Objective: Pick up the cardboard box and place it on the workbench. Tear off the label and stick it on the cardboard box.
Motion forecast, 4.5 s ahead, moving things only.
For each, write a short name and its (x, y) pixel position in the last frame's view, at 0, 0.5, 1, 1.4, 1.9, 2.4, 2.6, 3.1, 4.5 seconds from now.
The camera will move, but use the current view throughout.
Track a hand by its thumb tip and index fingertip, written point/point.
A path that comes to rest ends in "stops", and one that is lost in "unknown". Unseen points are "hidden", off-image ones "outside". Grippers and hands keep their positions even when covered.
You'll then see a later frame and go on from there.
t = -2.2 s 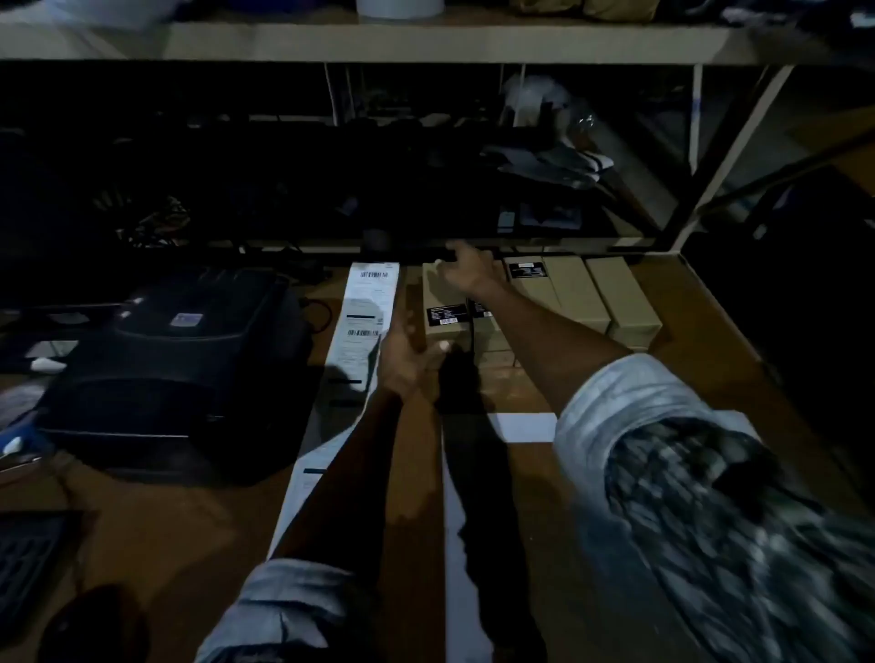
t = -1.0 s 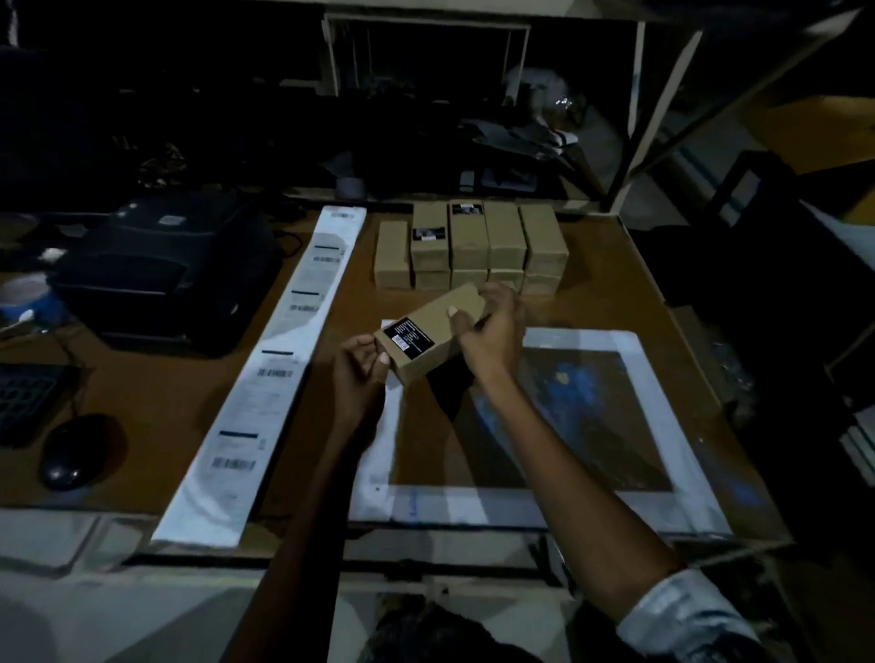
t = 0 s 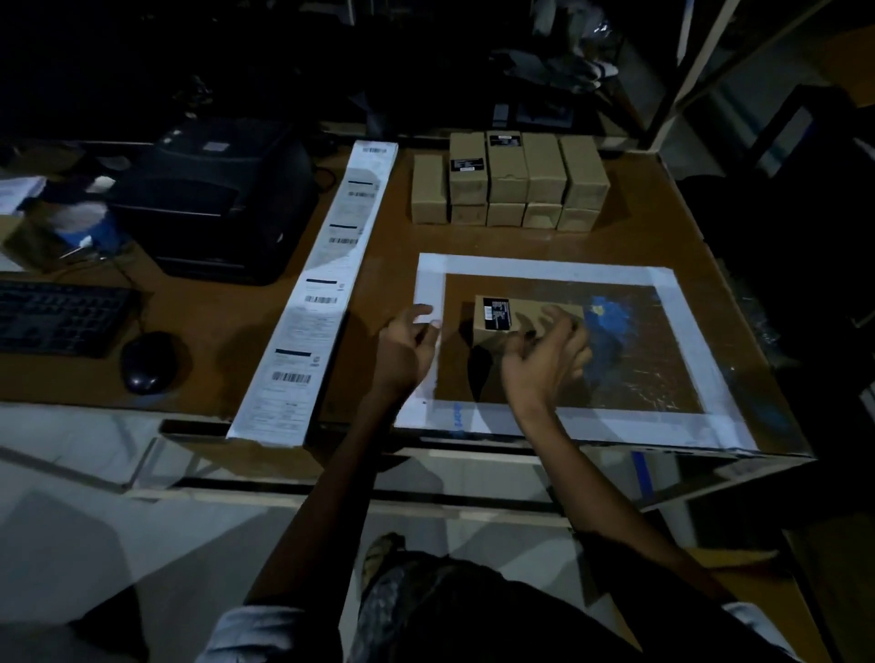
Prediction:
small cardboard box with black sticker: (522, 323) (505, 315) stops
white barcode shipping label: (282, 394) (282, 394) (291, 385) (280, 343) (261, 325) (264, 327) (301, 358) (315, 357) (250, 315)
long white strip of labels: (323, 280) (323, 280) (327, 277) (329, 273) (328, 275) (332, 273) (336, 275) (345, 282) (354, 217)
left hand: (436, 323)/(429, 313) (295, 336)/(288, 316) (292, 339)/(277, 318) (299, 333)/(256, 307) (313, 309)/(302, 335) (303, 320)/(297, 345) (296, 326)/(291, 350) (246, 319)/(247, 339) (253, 243)/(254, 225)
right hand: (516, 337)/(544, 313) (344, 330)/(351, 330) (311, 323)/(320, 328) (314, 314)/(313, 318) (316, 316)/(311, 318) (319, 307)/(324, 317) (331, 309)/(336, 316) (345, 311)/(347, 322) (354, 305)/(356, 317)

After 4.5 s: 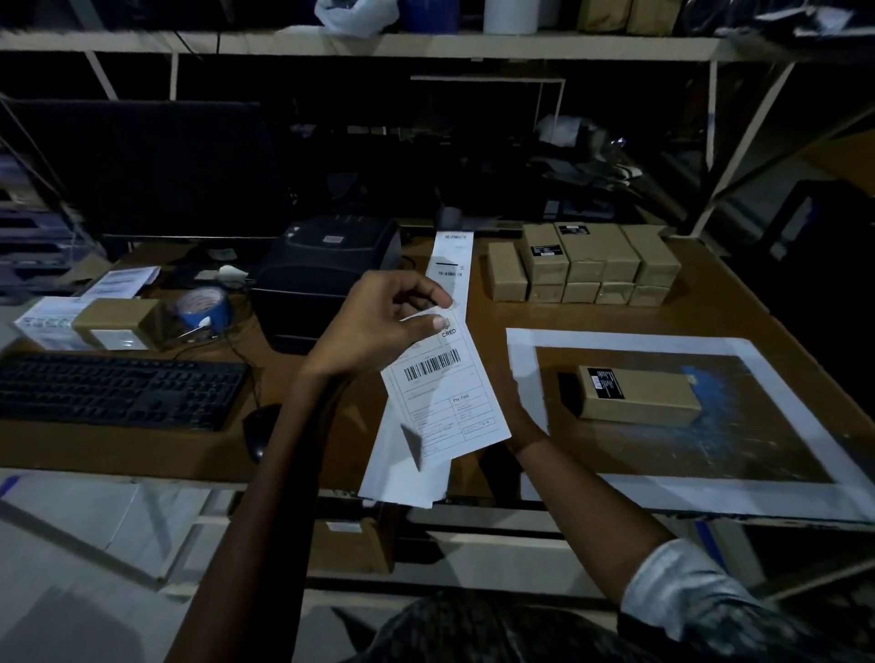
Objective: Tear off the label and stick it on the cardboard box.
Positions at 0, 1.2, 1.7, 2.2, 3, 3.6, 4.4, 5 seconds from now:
white barcode shipping label: (443, 385) (685, 382) (670, 386) (656, 385) (663, 392) (660, 394) stops
long white strip of labels: (440, 298) (438, 344) stops
left hand: (443, 322)/(444, 306) (671, 337)/(666, 334) (664, 349)/(661, 333) (657, 349)/(651, 349) (663, 360)/(655, 359) (662, 365)/(653, 361) (658, 370)/(646, 366) (668, 378)/(649, 367)
right hand: (465, 378)/(467, 390) (695, 409)/(694, 411) (674, 406)/(663, 427) (666, 408)/(653, 416) (674, 410)/(663, 414) (669, 415)/(657, 422) (669, 417)/(660, 416) (670, 420)/(664, 429)

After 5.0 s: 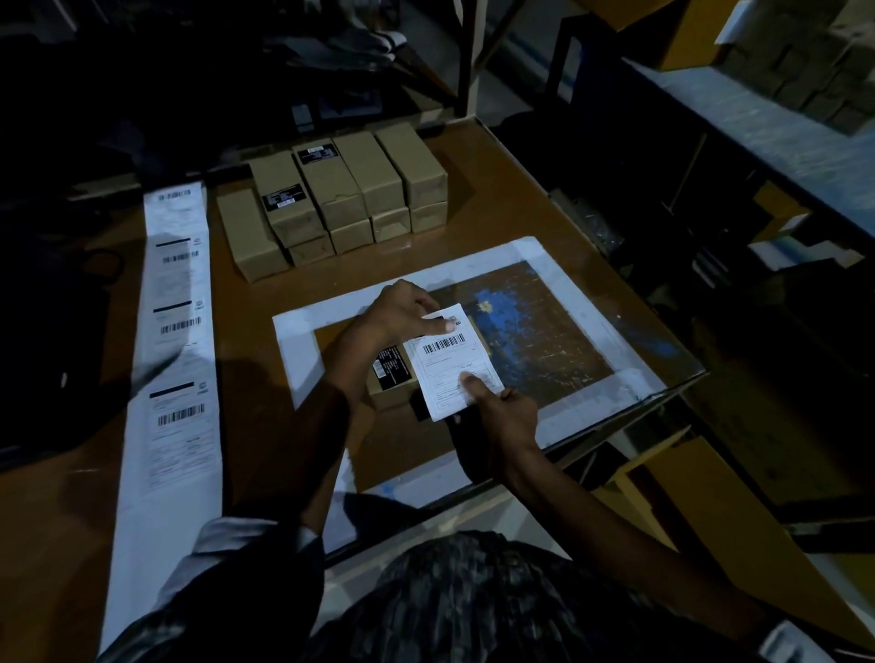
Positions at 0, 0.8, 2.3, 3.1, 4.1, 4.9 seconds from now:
small cardboard box with black sticker: (394, 372) (409, 362) (412, 366) (416, 357) (432, 353) (434, 359)
left hand: (454, 329)/(438, 316) (414, 337)/(390, 316) (410, 338)/(412, 317) (425, 325)/(413, 334) (446, 361)/(421, 334) (445, 376)/(418, 337)
right hand: (461, 384)/(462, 390) (432, 326)/(463, 333) (462, 314)/(459, 298) (445, 323)/(445, 317) (460, 362)/(451, 323) (465, 370)/(455, 312)

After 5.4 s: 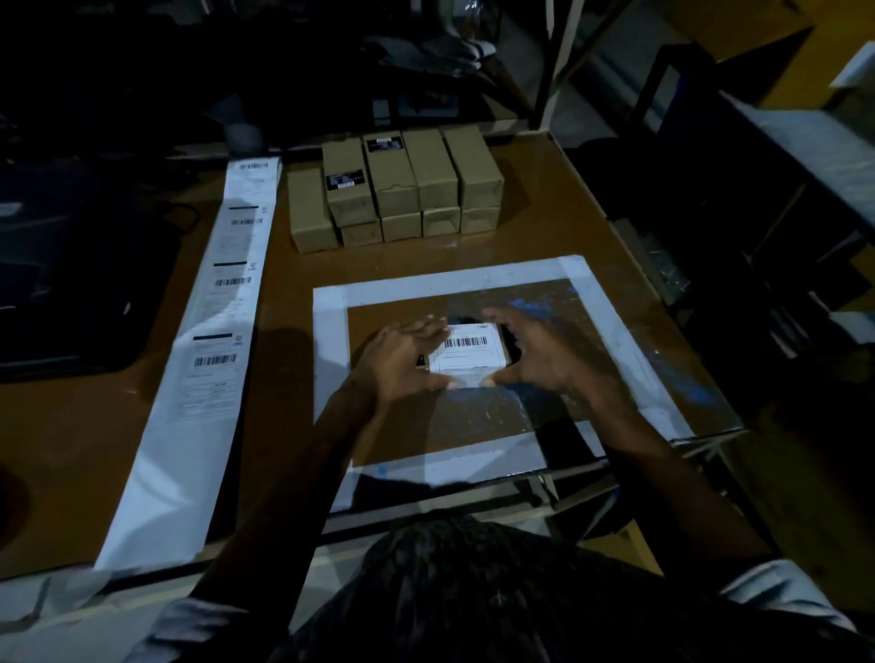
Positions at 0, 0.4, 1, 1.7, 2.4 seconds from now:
small cardboard box with black sticker: (451, 354) (451, 330) (449, 322) (448, 326) (444, 320)
white barcode shipping label: (466, 353) (466, 329) (465, 319) (464, 324) (455, 318)
left hand: (452, 379)/(445, 324) (453, 331)/(435, 317) (459, 334)/(430, 315) (440, 350)/(431, 304) (441, 352)/(420, 279)
right hand: (493, 384)/(485, 314) (489, 328)/(493, 298) (470, 349)/(492, 291) (482, 352)/(491, 294) (430, 346)/(448, 300)

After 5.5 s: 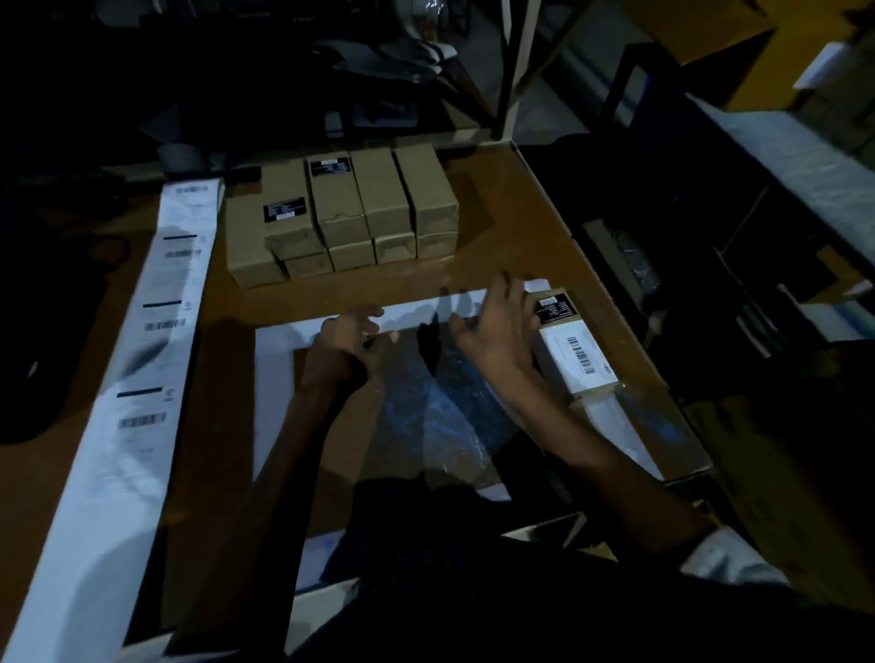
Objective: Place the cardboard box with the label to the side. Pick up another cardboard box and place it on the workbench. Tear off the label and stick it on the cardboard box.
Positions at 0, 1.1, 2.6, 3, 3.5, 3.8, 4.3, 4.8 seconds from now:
small cardboard box with black sticker: (288, 209) (277, 184) (421, 426) (410, 413) (393, 427) (419, 424) stops
white barcode shipping label: (137, 440) (137, 440) (137, 440) (137, 440) (137, 440) (137, 440) (116, 443) (104, 412)
left hand: (391, 329)/(378, 314) (303, 196)/(279, 174) (358, 438)/(379, 425) (346, 396)/(355, 387) (292, 414)/(290, 395) (140, 445)/(148, 435) (101, 501)/(91, 463) (116, 460)/(115, 432)
right hand: (451, 310)/(496, 272) (364, 192)/(389, 175) (456, 414)/(462, 393) (436, 435)/(454, 417) (404, 413)/(430, 370) (221, 439)/(246, 422) (99, 524)/(122, 508) (109, 483)/(115, 473)

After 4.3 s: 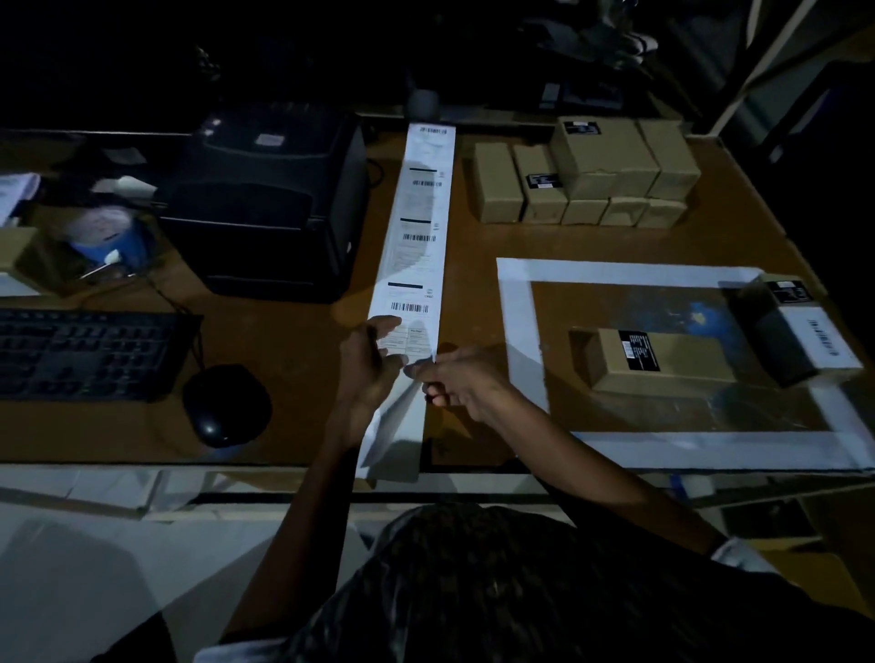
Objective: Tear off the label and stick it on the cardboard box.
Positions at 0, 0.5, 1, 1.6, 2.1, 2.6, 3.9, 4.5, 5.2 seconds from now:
white barcode shipping label: (406, 319) (418, 289) (448, 297) (473, 303) (462, 305) (449, 306) (409, 264) (418, 208) (603, 265)
long white strip of labels: (407, 287) (417, 277) (439, 276) (458, 283) (455, 283) (445, 288) (441, 295) (442, 294) (483, 309)
left hand: (394, 361)/(391, 328) (435, 325)/(433, 304) (470, 325)/(465, 311) (483, 340)/(486, 331) (480, 336)/(481, 330) (464, 332)/(465, 337) (409, 218)/(395, 238) (420, 167)/(407, 189) (622, 337)/(600, 312)
right hand: (412, 373)/(416, 368) (431, 342)/(434, 335) (470, 345)/(464, 344) (496, 345)/(487, 334) (482, 350)/(479, 338) (470, 365)/(469, 349) (455, 388)/(458, 326) (467, 383)/(465, 335) (625, 298)/(613, 285)

